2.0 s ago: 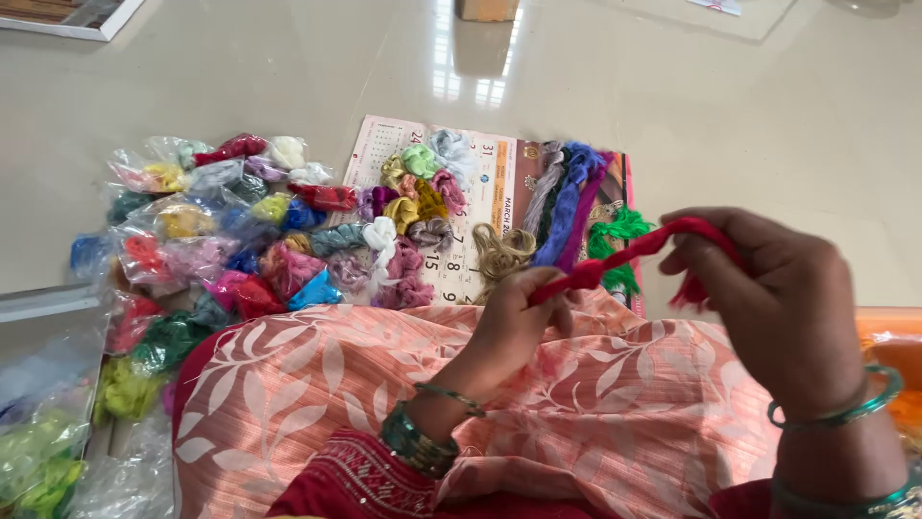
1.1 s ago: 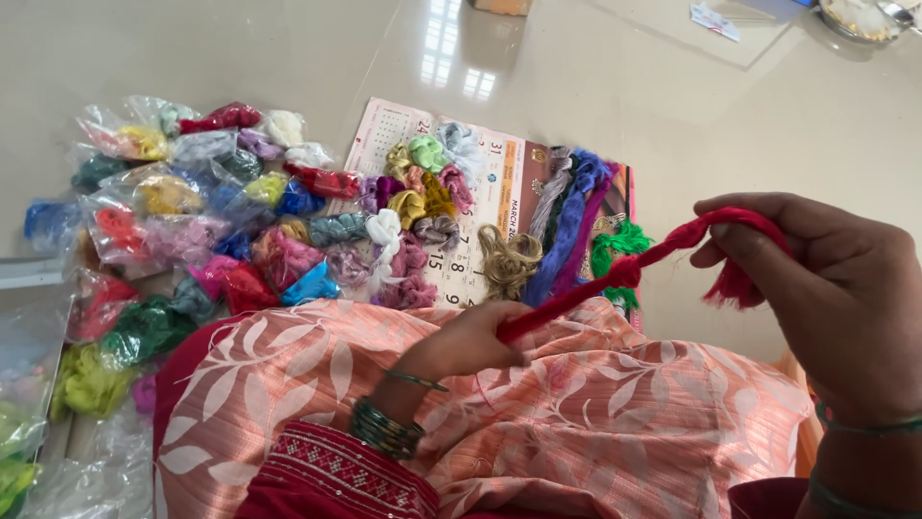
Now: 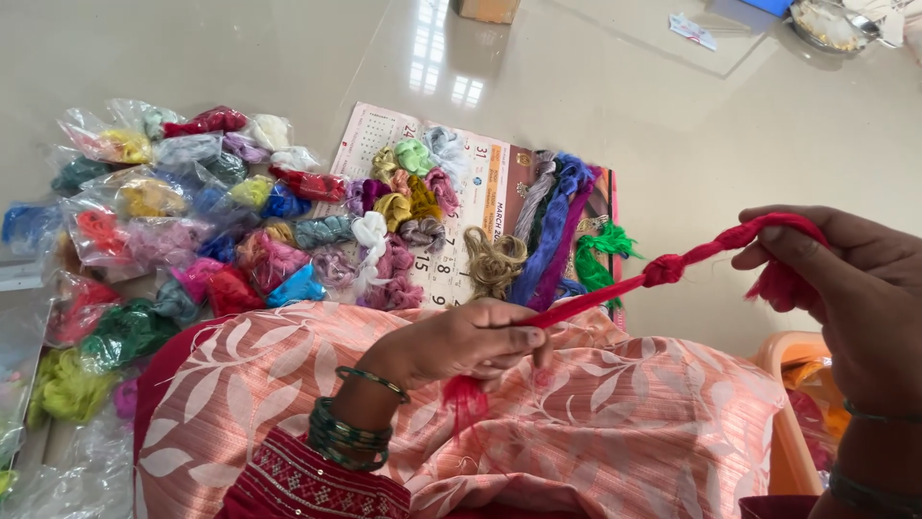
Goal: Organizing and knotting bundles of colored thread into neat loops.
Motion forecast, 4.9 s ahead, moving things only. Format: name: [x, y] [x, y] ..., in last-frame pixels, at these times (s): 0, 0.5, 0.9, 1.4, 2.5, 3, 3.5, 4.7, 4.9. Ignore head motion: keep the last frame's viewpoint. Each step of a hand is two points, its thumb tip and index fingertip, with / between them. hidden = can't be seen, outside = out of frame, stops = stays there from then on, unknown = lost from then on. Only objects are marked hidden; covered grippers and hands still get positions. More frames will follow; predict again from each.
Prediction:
red thread bundle: [666, 268] [643, 289] [554, 373] [546, 312] [539, 293] [522, 284] [526, 284] [544, 306] [588, 321]
left hand: [538, 341]/[543, 371] [466, 266]/[461, 302] [482, 258]/[513, 270] [544, 305]/[561, 345] [553, 292]/[589, 313] [552, 299]/[570, 300] [542, 309]/[525, 313] [566, 358]/[547, 355] [579, 357]/[565, 364]
right hand: [778, 227]/[756, 215] [782, 310]/[749, 290] [660, 465]/[606, 446] [574, 308]/[541, 285] [584, 318]/[586, 286] [589, 319]/[575, 303] [569, 331]/[557, 305] [581, 345]/[590, 297] [573, 361]/[572, 339]

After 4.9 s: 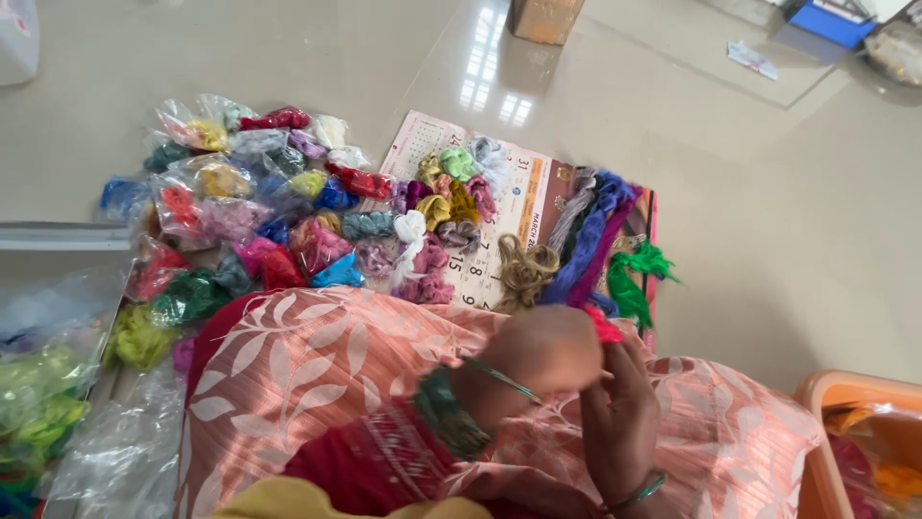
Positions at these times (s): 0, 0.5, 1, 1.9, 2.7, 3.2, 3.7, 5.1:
red thread bundle: [602, 327] [614, 374] [641, 385] [625, 340] [629, 325] [615, 330] [585, 306] [503, 175]
left hand: [591, 362]/[577, 369] [608, 424]/[579, 439] [644, 446]/[612, 470] [627, 362]/[614, 362] [627, 333]/[622, 352] [582, 350]/[592, 338] [541, 323]/[547, 348] [502, 322]/[497, 311]
right hand: [584, 364]/[585, 343] [619, 417]/[614, 357] [657, 406]/[645, 372] [654, 385]/[643, 362] [661, 363]/[656, 329] [748, 326]/[704, 338] [686, 286]/[649, 294] [532, 188]/[526, 167]

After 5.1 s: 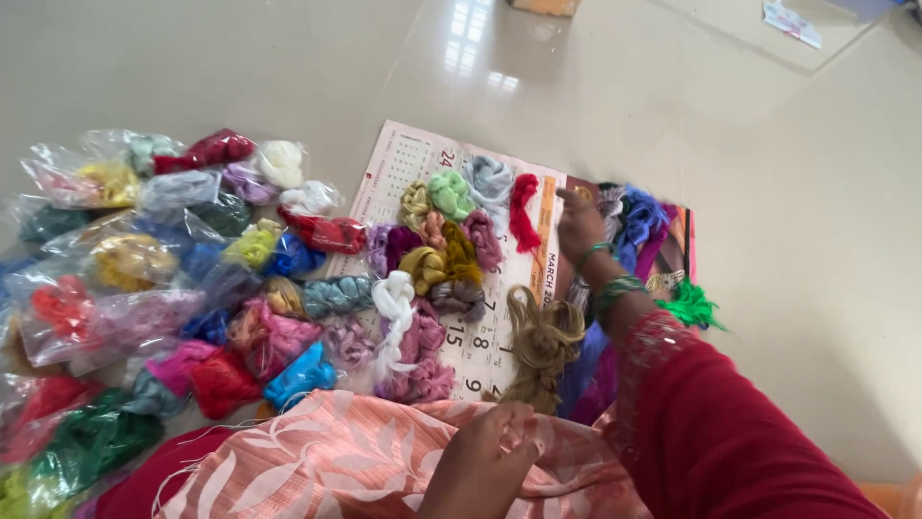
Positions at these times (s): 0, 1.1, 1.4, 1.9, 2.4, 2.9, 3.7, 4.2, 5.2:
golden-tan thread bundle: [543, 343] [540, 291] [531, 277] [531, 330] [525, 378] [659, 392] [699, 386] [690, 487] [666, 311]
left hand: [539, 450]/[529, 419] [532, 476]/[520, 459] [526, 481]/[520, 471] [502, 380]/[511, 377] [541, 423]/[546, 408] [521, 414]/[511, 384] [467, 385]/[475, 369] [469, 387]/[479, 374] [489, 391]/[479, 345]
right hand: [563, 218]/[556, 190] [576, 310]/[574, 294] [531, 258]/[539, 244] [567, 304]/[553, 303] [695, 453]/[699, 380] [780, 290]/[780, 271] [918, 213]/[905, 150] [799, 346]/[812, 297] outside

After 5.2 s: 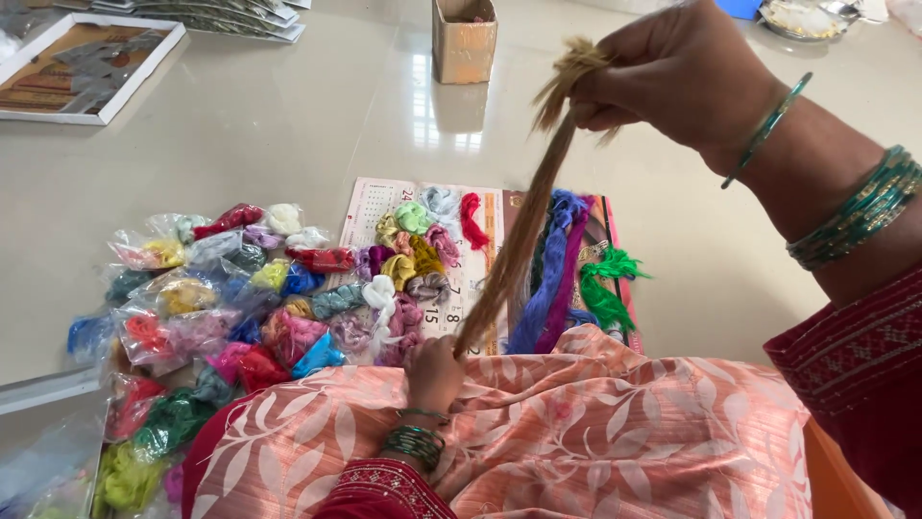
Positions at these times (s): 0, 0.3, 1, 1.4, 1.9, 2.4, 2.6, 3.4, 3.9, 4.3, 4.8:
golden-tan thread bundle: [527, 223] [539, 238] [572, 208] [574, 205] [582, 211] [595, 208] [604, 209] [600, 214] [532, 224] [569, 214] [562, 214]
left hand: [459, 339]/[445, 309] [474, 311]/[464, 256] [462, 339]/[466, 341] [516, 282]/[515, 270] [497, 281]/[501, 273] [490, 315]/[501, 315] [479, 312]/[491, 321] [437, 287]/[429, 277] [463, 305]/[465, 292] [462, 337]/[448, 293] [519, 307]/[530, 317]
right hand: [583, 72]/[577, 75] [557, 106]/[555, 111] [659, 20]/[646, 29] [656, 21]/[645, 24] [674, 51]/[656, 65] [698, 24]/[685, 44] [727, 15]/[715, 34] [674, 71]/[655, 61] [591, 129]/[574, 138] [643, 69]/[630, 75] [622, 86]/[613, 89]

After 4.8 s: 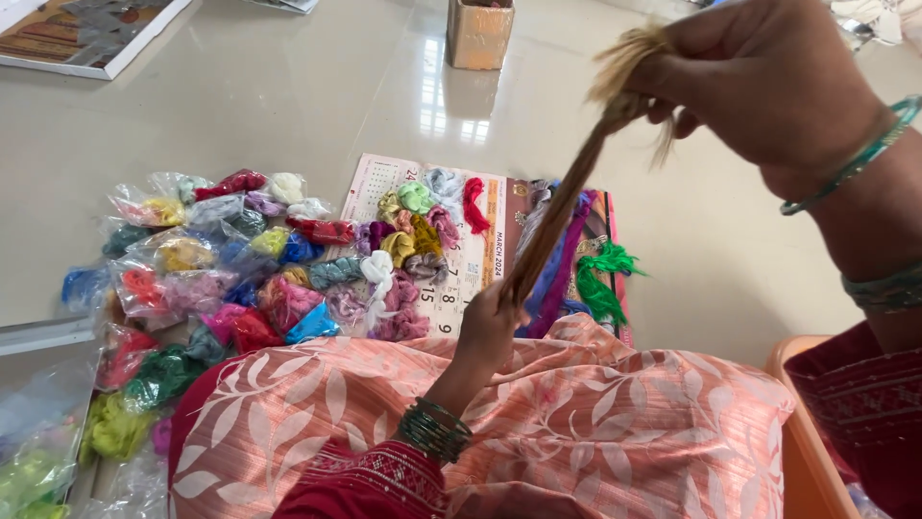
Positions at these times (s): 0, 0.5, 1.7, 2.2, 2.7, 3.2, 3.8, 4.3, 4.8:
golden-tan thread bundle: [568, 195] [573, 193] [550, 232] [560, 212] [565, 242] [574, 230] [540, 279] [544, 259] [544, 227]
left hand: [518, 287]/[528, 298] [479, 319]/[491, 344] [462, 336]/[451, 320] [530, 249]/[530, 234] [500, 344]/[487, 254] [544, 287]/[552, 294] [499, 303]/[506, 310] [533, 294]/[549, 219] [488, 249]/[481, 251]
right hand: [636, 66]/[627, 70] [716, 9]/[697, 23] [630, 119]/[618, 126] [612, 158]/[597, 159] [640, 126]/[628, 133] [662, 131]/[621, 152] [614, 269]/[603, 253] [579, 246]/[550, 215] [622, 193]/[600, 176]

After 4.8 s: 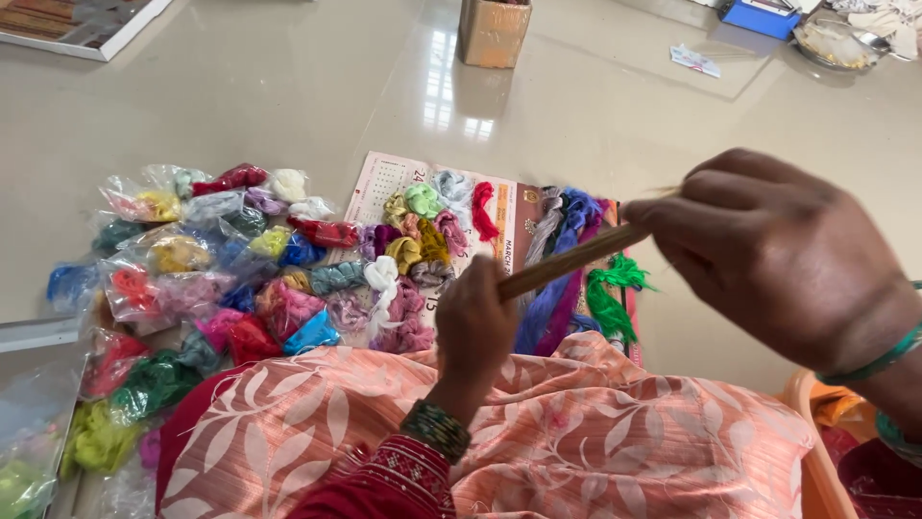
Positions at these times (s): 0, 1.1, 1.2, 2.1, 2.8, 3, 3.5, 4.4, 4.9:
golden-tan thread bundle: [569, 259] [556, 269] [529, 270] [566, 345] [567, 343] [585, 352] [591, 378] [606, 334] [603, 326]
left hand: [504, 274]/[496, 276] [494, 308]/[506, 338] [471, 289]/[482, 314] [539, 289]/[619, 354] [591, 374]/[600, 375] [580, 369]/[587, 373] [545, 350]/[549, 375] [537, 369]/[547, 348] [531, 380]/[524, 312]
right hand: [664, 235]/[640, 215] [677, 243]/[658, 223] [656, 298]/[633, 277] [625, 347]/[551, 315] [581, 368]/[568, 342] [604, 363]/[582, 346] [639, 369]/[619, 343] [719, 333]/[698, 301] [652, 318]/[628, 295]

